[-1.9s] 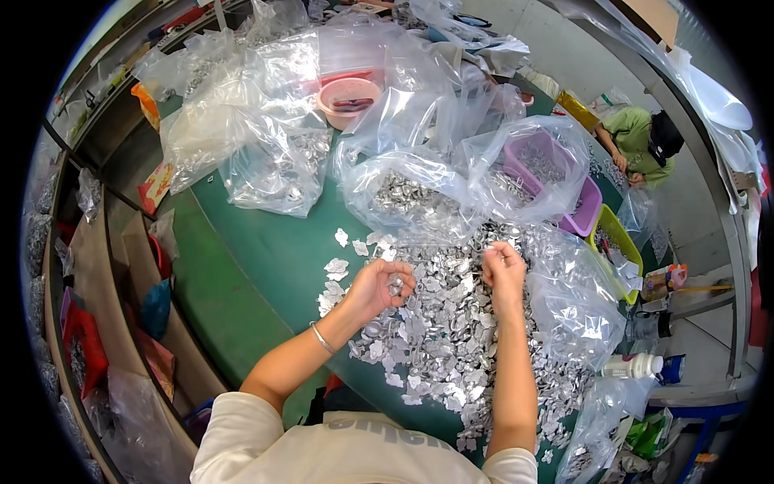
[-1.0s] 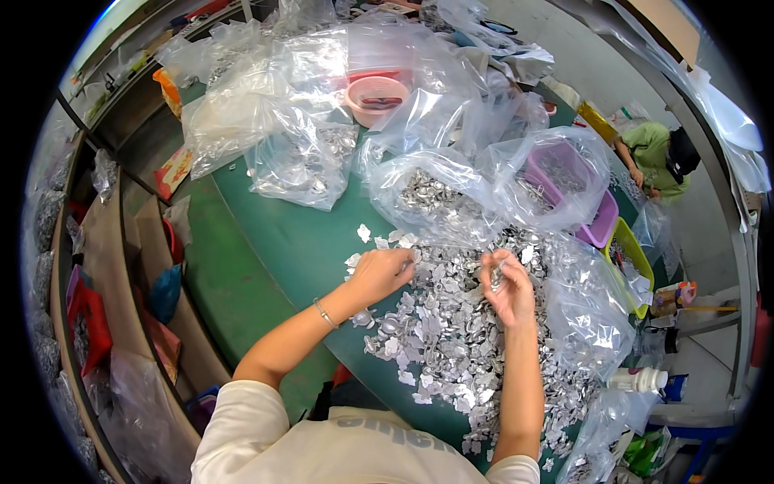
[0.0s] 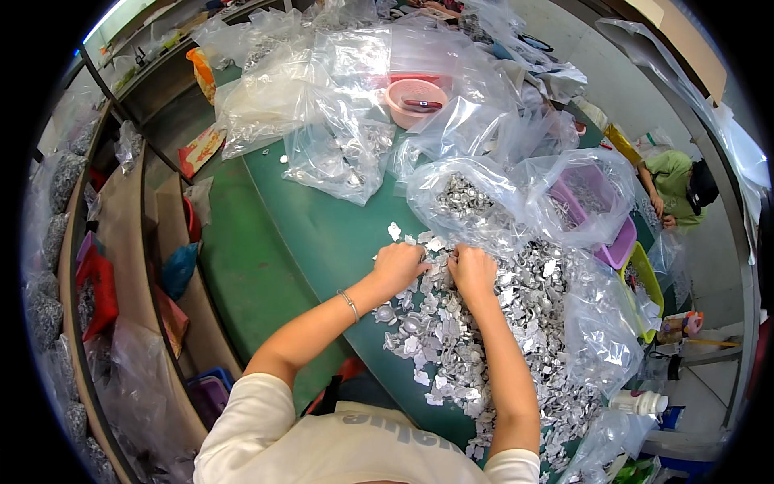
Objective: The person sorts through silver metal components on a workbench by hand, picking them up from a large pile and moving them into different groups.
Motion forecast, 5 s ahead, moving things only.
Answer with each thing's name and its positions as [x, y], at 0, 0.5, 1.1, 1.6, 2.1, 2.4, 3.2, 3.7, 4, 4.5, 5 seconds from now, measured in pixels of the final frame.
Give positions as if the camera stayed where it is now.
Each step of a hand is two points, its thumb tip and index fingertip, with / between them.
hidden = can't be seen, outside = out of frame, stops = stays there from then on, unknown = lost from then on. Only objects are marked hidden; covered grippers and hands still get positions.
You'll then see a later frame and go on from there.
handful of small silver metal parts: [410, 263] [418, 256] [396, 274] [379, 277] [396, 284] [406, 288] [455, 211] hidden hidden hidden hidden
handful of small silver metal parts: [464, 271] [460, 273] [455, 270] [462, 284] [469, 298] [468, 310] hidden hidden hidden hidden hidden
left hand: [423, 266]/[420, 257] [428, 260]/[422, 258] [402, 255]/[413, 269] [385, 252]/[396, 255] [421, 271]/[422, 265] [413, 276]/[420, 274] [439, 192]/[451, 191] [465, 350]/[478, 337] [460, 412]/[488, 394] [460, 387]/[474, 368] [469, 372]/[479, 350]
right hand: [450, 259]/[457, 258] [455, 260]/[454, 266] [454, 254]/[452, 256] [416, 296]/[425, 285] [476, 274]/[466, 280] [484, 285]/[469, 290] [438, 351]/[441, 343] [500, 422]/[510, 412] [459, 426]/[488, 406] [472, 425]/[482, 416] [501, 423]/[509, 416]

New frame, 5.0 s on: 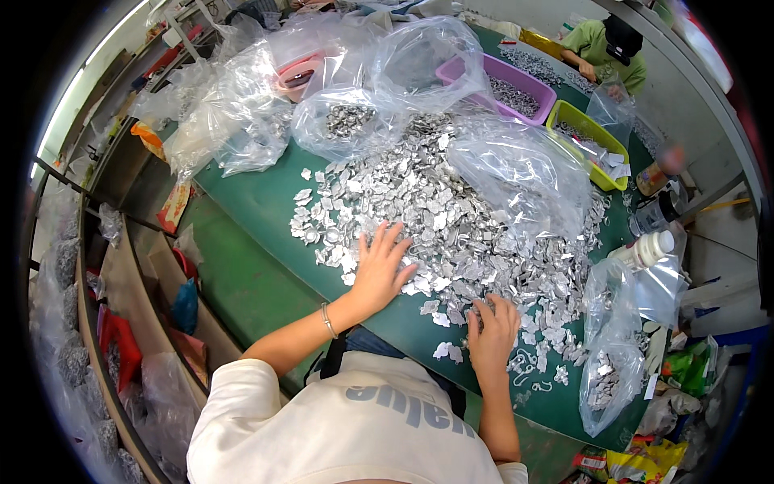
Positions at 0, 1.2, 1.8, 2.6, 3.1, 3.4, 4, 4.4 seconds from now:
left hand: [411, 268]/[409, 242] [408, 244]/[418, 226] [398, 274]/[415, 261] [394, 292]/[409, 279] [406, 276]/[414, 260] [419, 262]/[424, 246] [420, 259]/[430, 244] [422, 260]/[430, 250]
right hand: [472, 315]/[477, 305] [418, 277]/[419, 261] [414, 298]/[423, 265] [427, 309]/[423, 286] [454, 271]/[455, 262] [436, 253]/[441, 247] [452, 252]/[454, 242] [443, 255]/[448, 251]

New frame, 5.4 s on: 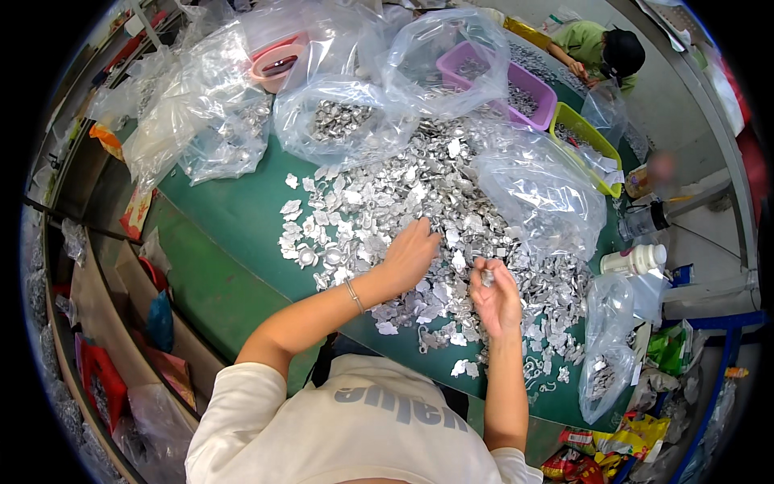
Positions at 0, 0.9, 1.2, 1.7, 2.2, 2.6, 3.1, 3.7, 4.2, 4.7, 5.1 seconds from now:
flat silver metal piece: hidden [433, 244] [477, 172] hidden hidden hidden hidden hidden hidden hidden hidden
handful of small silver metal parts: [487, 278] [448, 262] [462, 288] [456, 304] [466, 309] [485, 292] hidden hidden [500, 298] [490, 326] [442, 311]
left hand: [432, 256]/[435, 241] [430, 253]/[429, 240] [477, 177]/[472, 172] [546, 109]/[536, 105] [525, 110]/[530, 105] [424, 263]/[428, 247] [428, 269]/[433, 259] [413, 255]/[417, 255] [423, 269]/[425, 266] [419, 235]/[423, 236] [387, 236]/[389, 247]
right hand: [490, 266]/[485, 266] [444, 259]/[446, 258] [452, 275]/[449, 272] [452, 291]/[446, 287] [461, 287]/[452, 286] [470, 282]/[468, 277] [449, 281]/[446, 273] [450, 281]/[448, 275] [500, 283]/[491, 280] [480, 321]/[482, 319] [430, 305]/[435, 301]

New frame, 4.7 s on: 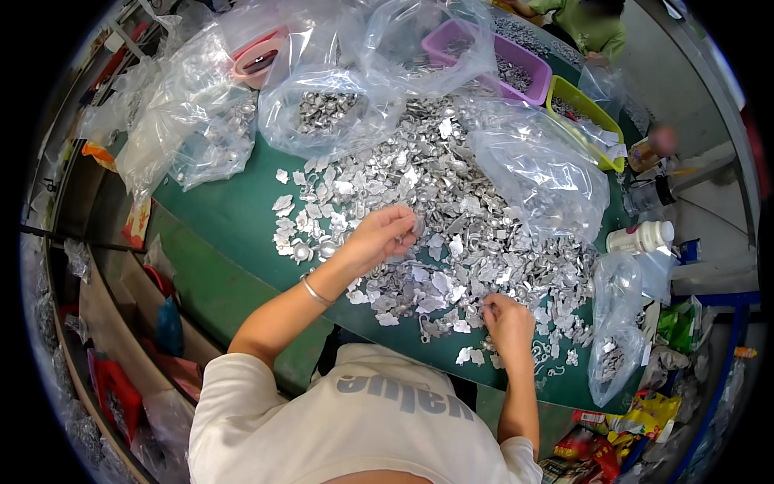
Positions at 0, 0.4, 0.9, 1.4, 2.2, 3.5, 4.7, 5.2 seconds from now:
handful of small silver metal parts: [493, 311] [444, 298] [432, 307] [418, 317] [376, 297] [355, 225] [359, 225] [356, 238]
handful of small silver metal parts: hidden hidden hidden hidden hidden [445, 221] [433, 208] [424, 203]
left hand: [414, 222]/[418, 222] [381, 225]/[383, 236] [392, 262]/[402, 261] [414, 291]/[435, 300] [380, 270]/[397, 285] [376, 222]/[380, 219] [350, 194]/[378, 197] [362, 207]/[377, 210]
right hand: [483, 306]/[486, 304] [431, 293]/[436, 288] [441, 296]/[453, 284] [407, 306]/[409, 303] [448, 244]/[445, 241] [451, 201]/[444, 207] [427, 198]/[433, 206] [419, 198]/[432, 206]

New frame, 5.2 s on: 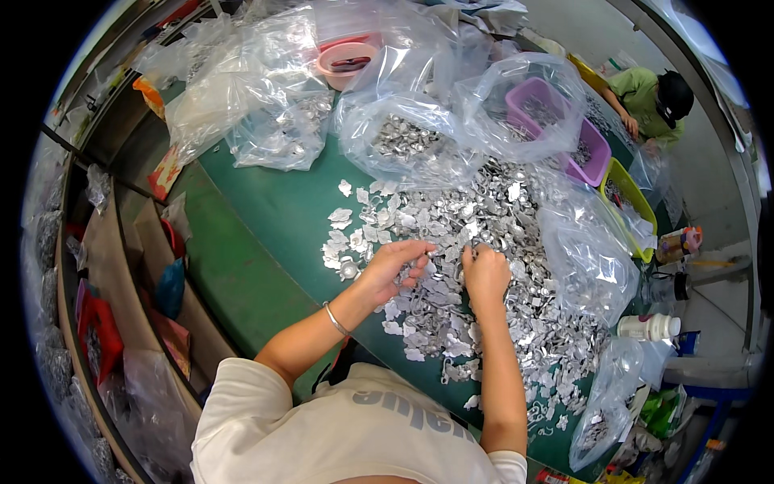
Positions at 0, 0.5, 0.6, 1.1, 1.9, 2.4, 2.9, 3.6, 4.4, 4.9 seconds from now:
handful of small silver metal parts: [406, 271] hidden hidden hidden hidden [401, 229] hidden hidden hidden hidden
handful of small silver metal parts: [473, 253] [496, 279] [485, 282] [481, 264] [473, 234] [478, 235] [482, 236] [430, 273] hidden hidden
left hand: [421, 243]/[432, 249] [422, 240]/[421, 229] [423, 241]/[422, 232] [414, 234]/[413, 228] [425, 237]/[424, 226] [413, 205]/[415, 211] [439, 209]/[437, 202] [437, 241]/[450, 247] [449, 239]/[461, 231] [489, 373]/[515, 360]
right hand: [470, 248]/[478, 258] [505, 251]/[493, 266] [490, 250]/[480, 267] [449, 226]/[457, 228] [471, 212]/[460, 216] [440, 216]/[453, 222] [494, 214]/[481, 215] [425, 268]/[426, 256] [522, 365]/[524, 363] [520, 372]/[537, 360]

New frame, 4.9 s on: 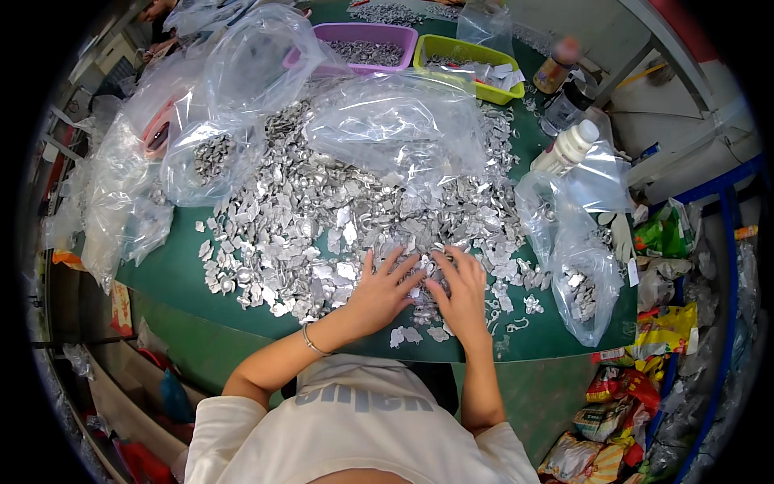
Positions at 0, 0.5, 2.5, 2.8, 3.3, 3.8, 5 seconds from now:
left hand: [407, 302]/[422, 274] [385, 301]/[394, 291] [375, 296]/[375, 283] [340, 284]/[342, 265] [371, 313]/[365, 287] [364, 296]/[364, 273] [328, 309]/[326, 296]
right hand: [436, 282]/[444, 260] [469, 288]/[472, 274] [411, 271]/[413, 266] [438, 262]/[434, 266] [403, 301]/[409, 297] [431, 268]/[425, 275] [369, 307]/[365, 299]

